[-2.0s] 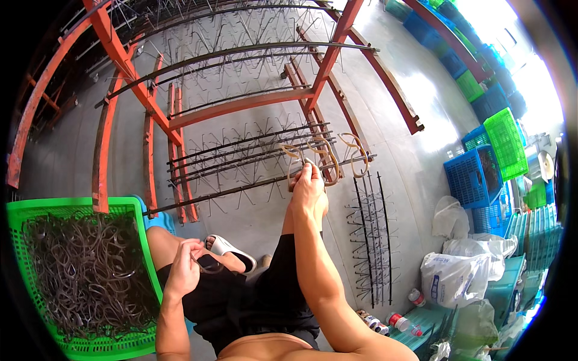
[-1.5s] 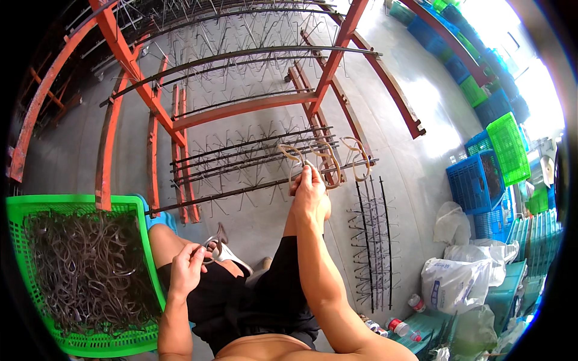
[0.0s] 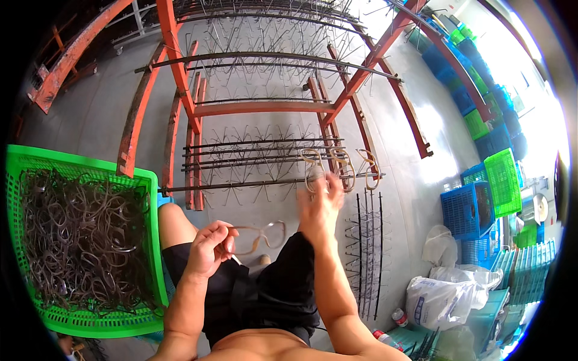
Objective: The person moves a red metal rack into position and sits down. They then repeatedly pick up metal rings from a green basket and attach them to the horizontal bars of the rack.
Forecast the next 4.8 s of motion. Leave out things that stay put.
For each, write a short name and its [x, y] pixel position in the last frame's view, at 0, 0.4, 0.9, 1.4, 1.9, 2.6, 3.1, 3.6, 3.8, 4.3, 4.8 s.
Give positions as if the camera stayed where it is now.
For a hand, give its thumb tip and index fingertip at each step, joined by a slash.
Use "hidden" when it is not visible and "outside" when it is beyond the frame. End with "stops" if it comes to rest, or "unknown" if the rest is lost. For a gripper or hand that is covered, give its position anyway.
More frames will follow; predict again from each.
brown eyeglass frame: [257, 238] [278, 171] [283, 170] [270, 170] [275, 168] [279, 171] stops
brown eyeglass frame: hidden hidden hidden hidden [107, 237] [172, 226] [219, 246] [243, 205] [251, 173] [246, 173] [238, 176]
brown eyeglass frame: hidden hidden hidden hidden hidden [174, 243] [198, 259] [218, 225] [204, 219] [182, 225] [175, 222]
left hand: [222, 225]/[234, 231] [172, 203]/[172, 198] [143, 250]/[137, 243] [133, 252]/[131, 247] [111, 248]/[107, 246] [166, 236]/[168, 236] [196, 261]/[200, 248] [209, 229]/[218, 223] [200, 238]/[203, 228] [170, 235]/[178, 234] [163, 232]/[169, 231]
right hand: [301, 194]/[312, 181] [290, 184]/[284, 185] [296, 171]/[289, 167] [279, 173]/[274, 171] [282, 175]/[289, 168] [199, 237]/[195, 231] [225, 231]/[217, 223] [245, 198]/[245, 187] [259, 175]/[258, 170] [256, 171]/[251, 168] [243, 173]/[243, 170]

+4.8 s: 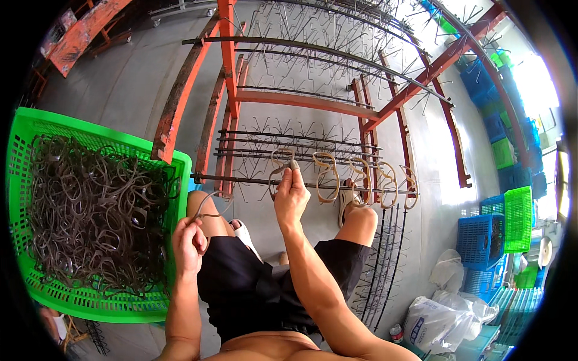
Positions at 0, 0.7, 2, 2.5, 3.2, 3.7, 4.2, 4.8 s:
brown eyeglass frame: [282, 173] [333, 193] stops
brown eyeglass frame: [208, 215] [258, 227] [251, 170] [251, 171] [260, 200] [262, 188] stops
brown eyeglass frame: hidden hidden hidden [154, 245] [167, 232] [361, 242] [402, 191] [402, 190]
brown eyeglass frame: hidden hidden hidden hidden [157, 248] [264, 252] [291, 265] [287, 252]
left hand: [192, 223]/[199, 223] [200, 204]/[203, 203] [155, 245]/[144, 236] [149, 246]/[146, 237] [137, 249]/[142, 236] [241, 254]/[249, 252] [268, 255]/[275, 235] [269, 255]/[278, 238]
right hand: [287, 171]/[287, 168] [254, 214]/[250, 209] [252, 170]/[250, 169] [254, 168]/[250, 173] [257, 221]/[258, 221] [364, 241]/[359, 243] [406, 197]/[402, 194] [408, 195]/[403, 193]

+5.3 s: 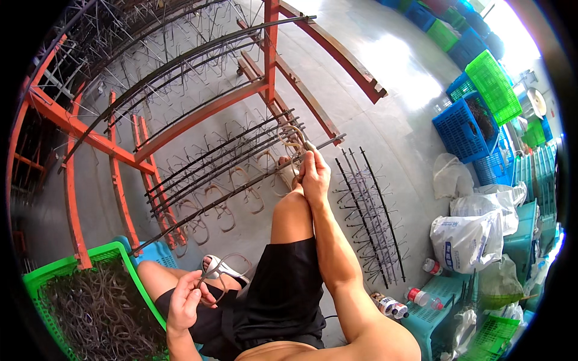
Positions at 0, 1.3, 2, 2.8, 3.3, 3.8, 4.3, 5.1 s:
brown eyeglass frame: [222, 274] [266, 178] [282, 169] [270, 161] [269, 161] [268, 161] [260, 163] [267, 162]
left hand: [199, 292]/[198, 272] [154, 254]/[156, 242] [139, 302]/[138, 303] [147, 315]/[142, 313] [148, 320]/[146, 319] [153, 319]/[151, 319] [130, 322]/[133, 319] [127, 319]/[133, 316]
right hand: [310, 153]/[305, 145] [290, 185]/[280, 176] [299, 171]/[297, 167] [284, 161]/[282, 164] [285, 158]/[278, 161] [280, 159]/[274, 158] [268, 163]/[266, 155] [271, 157]/[270, 151]

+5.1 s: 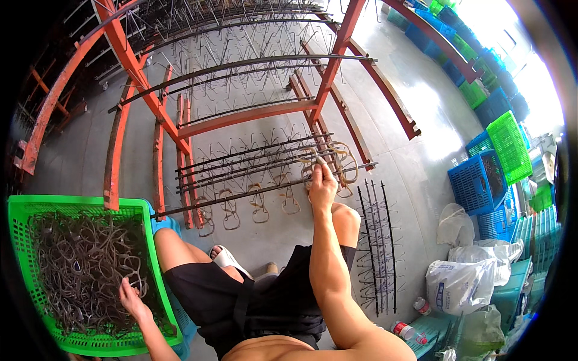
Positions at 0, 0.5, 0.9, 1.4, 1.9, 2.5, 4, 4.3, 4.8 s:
brown eyeglass frame: [134, 275] [153, 274] [232, 229] [310, 173] [283, 174] [282, 173] [280, 176] [284, 178] [284, 178]
brown eyeglass frame: hidden [149, 286] [217, 244] [215, 247] [223, 250] [224, 249] [227, 237] [232, 251] [251, 185]
left hand: [122, 280]/[128, 280] [132, 282]/[134, 277] [211, 256]/[215, 248] [197, 259]/[194, 244] [205, 263]/[203, 248] [207, 262]/[206, 249] [202, 256]/[205, 246] [203, 248]/[211, 240] [147, 279]/[140, 278]
right hand: [317, 165]/[316, 161] [321, 178]/[331, 170] [236, 249]/[231, 243] [296, 180]/[300, 176] [298, 177]/[291, 174] [293, 178]/[290, 172] [291, 177]/[288, 175] [249, 244]/[244, 231] [267, 190]/[260, 190]

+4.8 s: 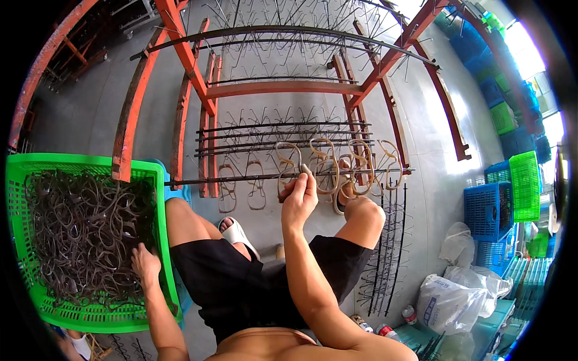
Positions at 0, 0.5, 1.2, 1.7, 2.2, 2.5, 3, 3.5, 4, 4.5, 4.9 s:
brown eyeglass frame: hidden hidden hidden hidden [131, 265] [149, 250] [248, 180] [250, 174] [248, 167] [238, 168] [239, 168]
brown eyeglass frame: hidden hidden hidden hidden hidden hidden [131, 245] [132, 242] [135, 242] [141, 240] [149, 234]
left hand: [150, 249]/[142, 246] [151, 251]/[153, 252] [149, 258]/[146, 260] [143, 262]/[139, 263] [119, 275]/[118, 271] [142, 267]/[140, 264] [141, 257]/[118, 243] [127, 250]/[127, 241] [131, 250]/[131, 242] [134, 249]/[134, 244] [147, 247]/[143, 239]
right hand: [305, 175]/[296, 173] [302, 176]/[294, 171] [283, 172]/[284, 167] [288, 183]/[301, 172] [150, 268]/[154, 279] [165, 273]/[153, 258] [256, 183]/[262, 177] [263, 177]/[262, 171] [260, 172]/[256, 168] [241, 173]/[244, 164] [242, 174]/[247, 162]

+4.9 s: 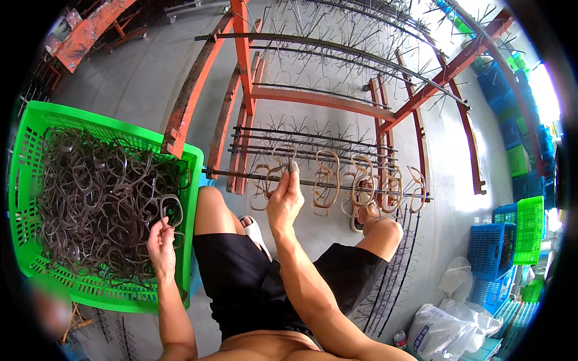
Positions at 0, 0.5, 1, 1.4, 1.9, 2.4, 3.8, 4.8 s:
black metal rod with wire hooks: [320, 184] [320, 184] [320, 184] [320, 184] [320, 184] [320, 184] [322, 185] [341, 115]
brown eyeglass frame: [170, 217] [206, 247] [260, 169] [257, 168] [258, 167] [248, 166] [233, 165] [233, 165]
left hand: [168, 229]/[166, 220] [203, 239]/[204, 235] [222, 180]/[224, 181] [241, 178]/[237, 171] [243, 175]/[240, 169] [224, 171]/[224, 170] [215, 170]/[213, 167] [228, 101]/[228, 93]
right hand: [284, 176]/[291, 166] [277, 201]/[300, 182] [265, 181]/[264, 178] [261, 174]/[260, 169] [262, 170]/[263, 161] [241, 174]/[248, 163] [415, 199]/[419, 189] [418, 135]/[419, 130]

